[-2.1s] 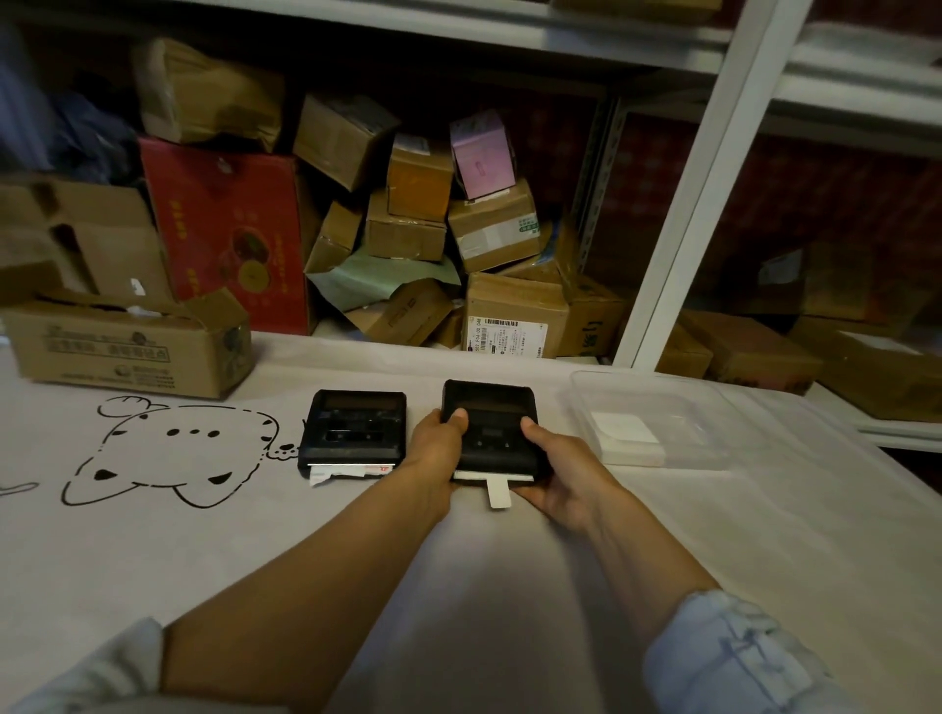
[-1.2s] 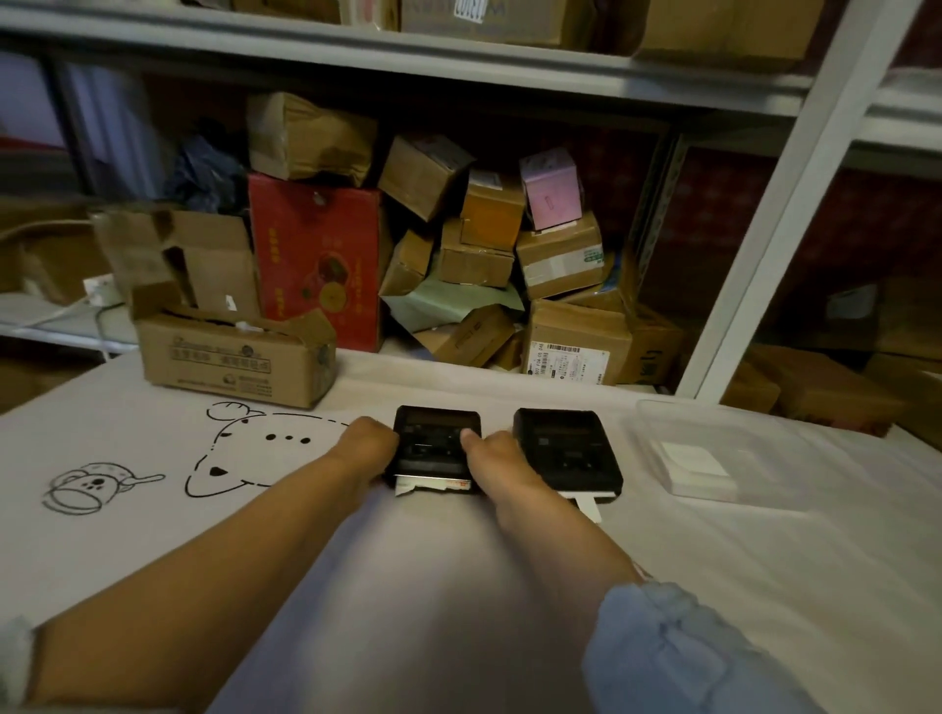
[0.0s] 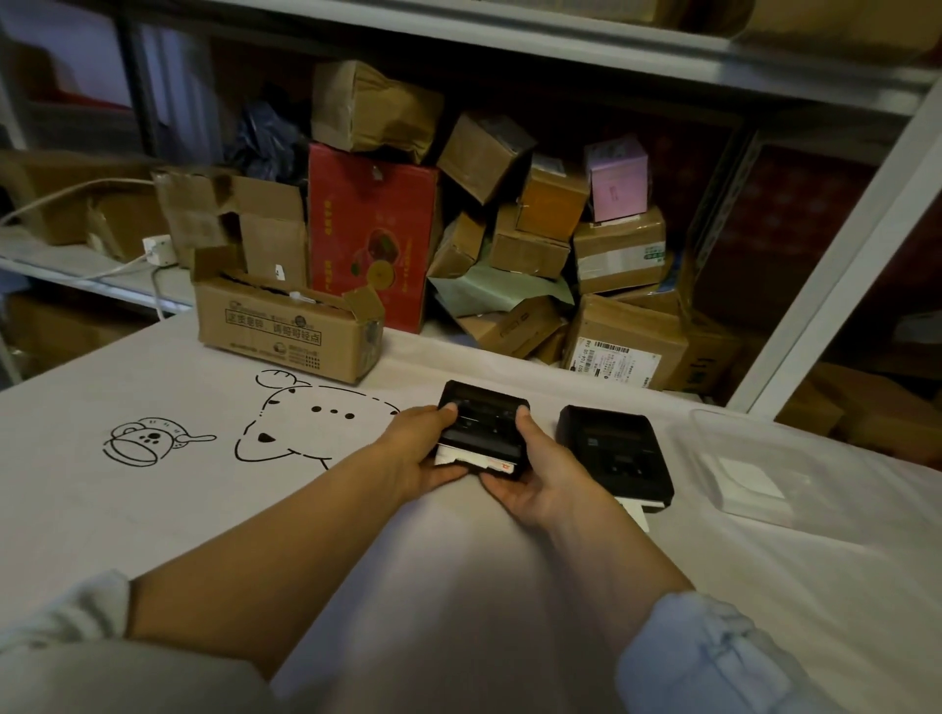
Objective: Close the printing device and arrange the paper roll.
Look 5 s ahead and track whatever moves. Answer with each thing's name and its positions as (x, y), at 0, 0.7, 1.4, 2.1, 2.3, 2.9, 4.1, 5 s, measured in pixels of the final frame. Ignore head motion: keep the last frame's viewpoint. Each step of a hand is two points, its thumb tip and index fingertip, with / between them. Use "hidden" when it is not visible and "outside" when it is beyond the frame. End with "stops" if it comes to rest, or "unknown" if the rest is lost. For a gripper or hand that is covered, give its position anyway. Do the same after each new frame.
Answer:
small black portable printer: (481, 427) (483, 434) (485, 434) (494, 424) (496, 431) (503, 434) stops
left hand: (459, 409)/(459, 415) (468, 421)/(465, 432) (478, 419)/(468, 432) (478, 414)/(469, 427) (479, 416)/(466, 424) (486, 422)/(473, 422) (489, 453)/(502, 398) (488, 454)/(502, 398)
right hand: (509, 412)/(499, 436) (500, 430)/(498, 443) (502, 437)/(498, 448) (514, 450)/(519, 433) (552, 424)/(607, 368) (571, 422)/(579, 426) (500, 478)/(493, 483) (497, 478)/(491, 483)

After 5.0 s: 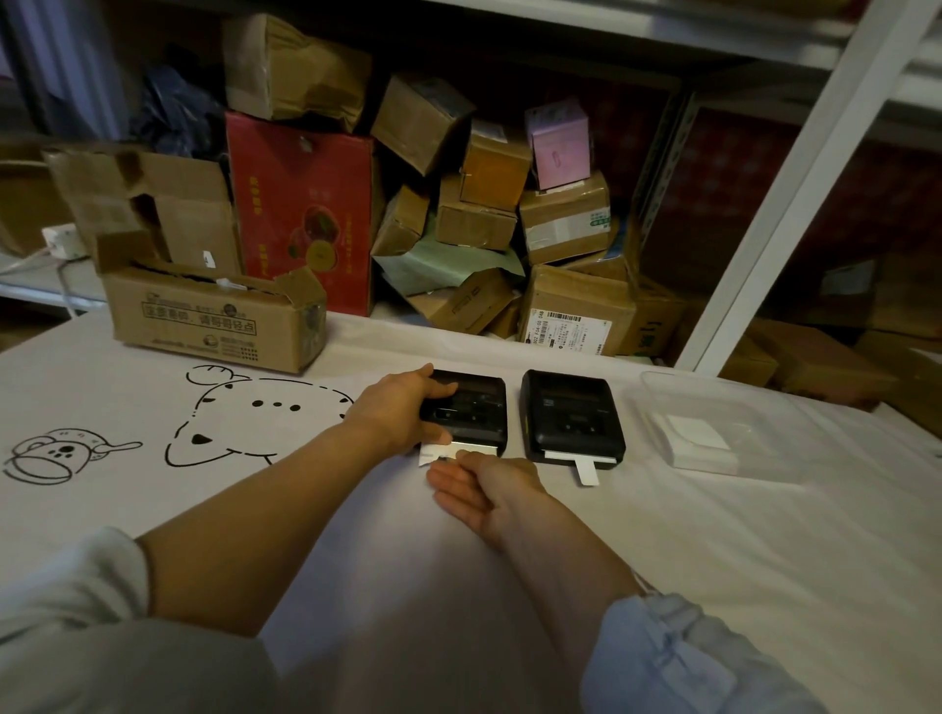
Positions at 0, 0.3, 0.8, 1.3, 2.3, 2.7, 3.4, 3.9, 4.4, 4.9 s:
left hand: (444, 433)/(456, 376) (443, 434)/(455, 377) (528, 410)/(537, 379) (567, 438)/(586, 389) (565, 438)/(583, 388) (566, 438)/(584, 388) (566, 437)/(585, 389) (564, 437)/(583, 388) (559, 434)/(564, 378) (551, 437)/(579, 397)
right hand: (455, 457)/(449, 463) (456, 459)/(451, 465) (615, 440)/(610, 452) (575, 461)/(578, 472) (587, 451)/(585, 467) (588, 465)/(591, 475) (582, 464)/(583, 476) (581, 470)/(581, 480) (640, 460)/(618, 475) (586, 459)/(601, 467)

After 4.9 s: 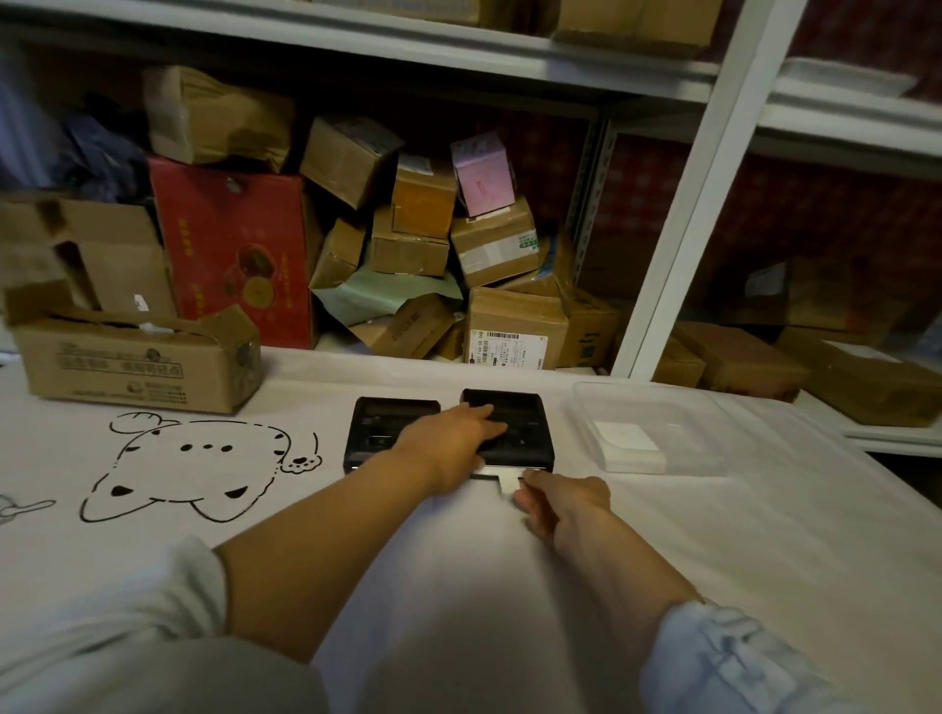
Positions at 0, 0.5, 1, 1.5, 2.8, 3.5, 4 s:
left hand: (483, 454)/(509, 413) (482, 447)/(501, 407) (476, 455)/(502, 409) (477, 462)/(501, 411) (497, 439)/(478, 434) (498, 440)/(482, 434) (485, 432)/(476, 429)
right hand: (519, 473)/(535, 479) (508, 483)/(523, 482) (516, 473)/(517, 489) (519, 493)/(519, 505) (524, 490)/(519, 496) (538, 453)/(535, 482) (538, 452)/(537, 480)

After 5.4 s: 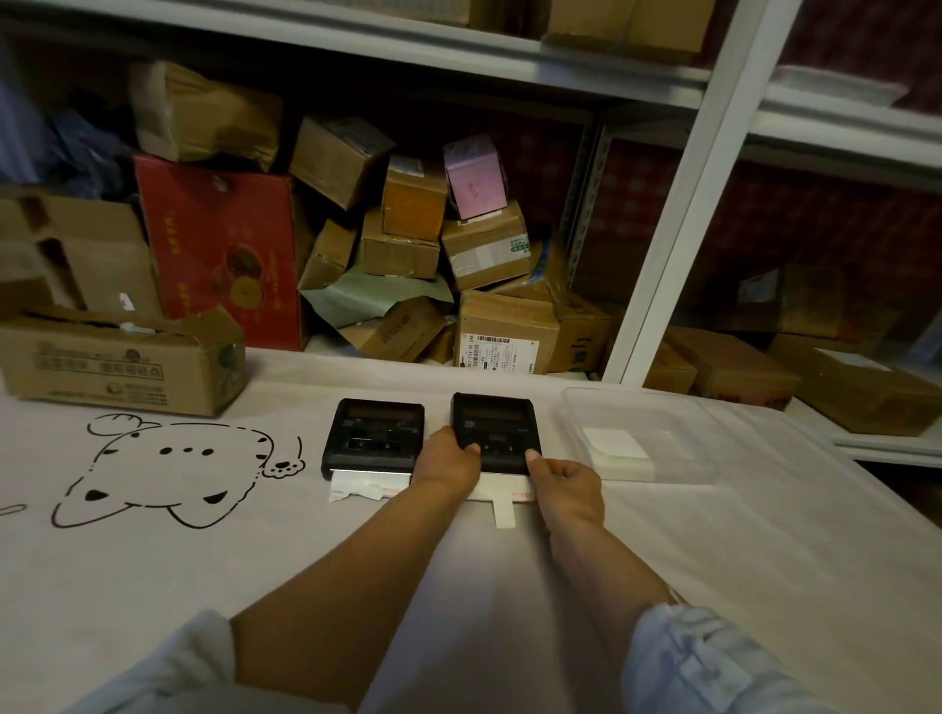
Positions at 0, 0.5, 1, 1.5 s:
small black portable printer: (374, 436) (381, 433) (378, 415) (379, 413)
left hand: (475, 443)/(468, 434) (431, 464)/(383, 395) (422, 447)/(381, 376) (422, 444)/(380, 373)
right hand: (532, 446)/(540, 459) (446, 459)/(515, 409) (448, 447)/(512, 396) (446, 445)/(509, 392)

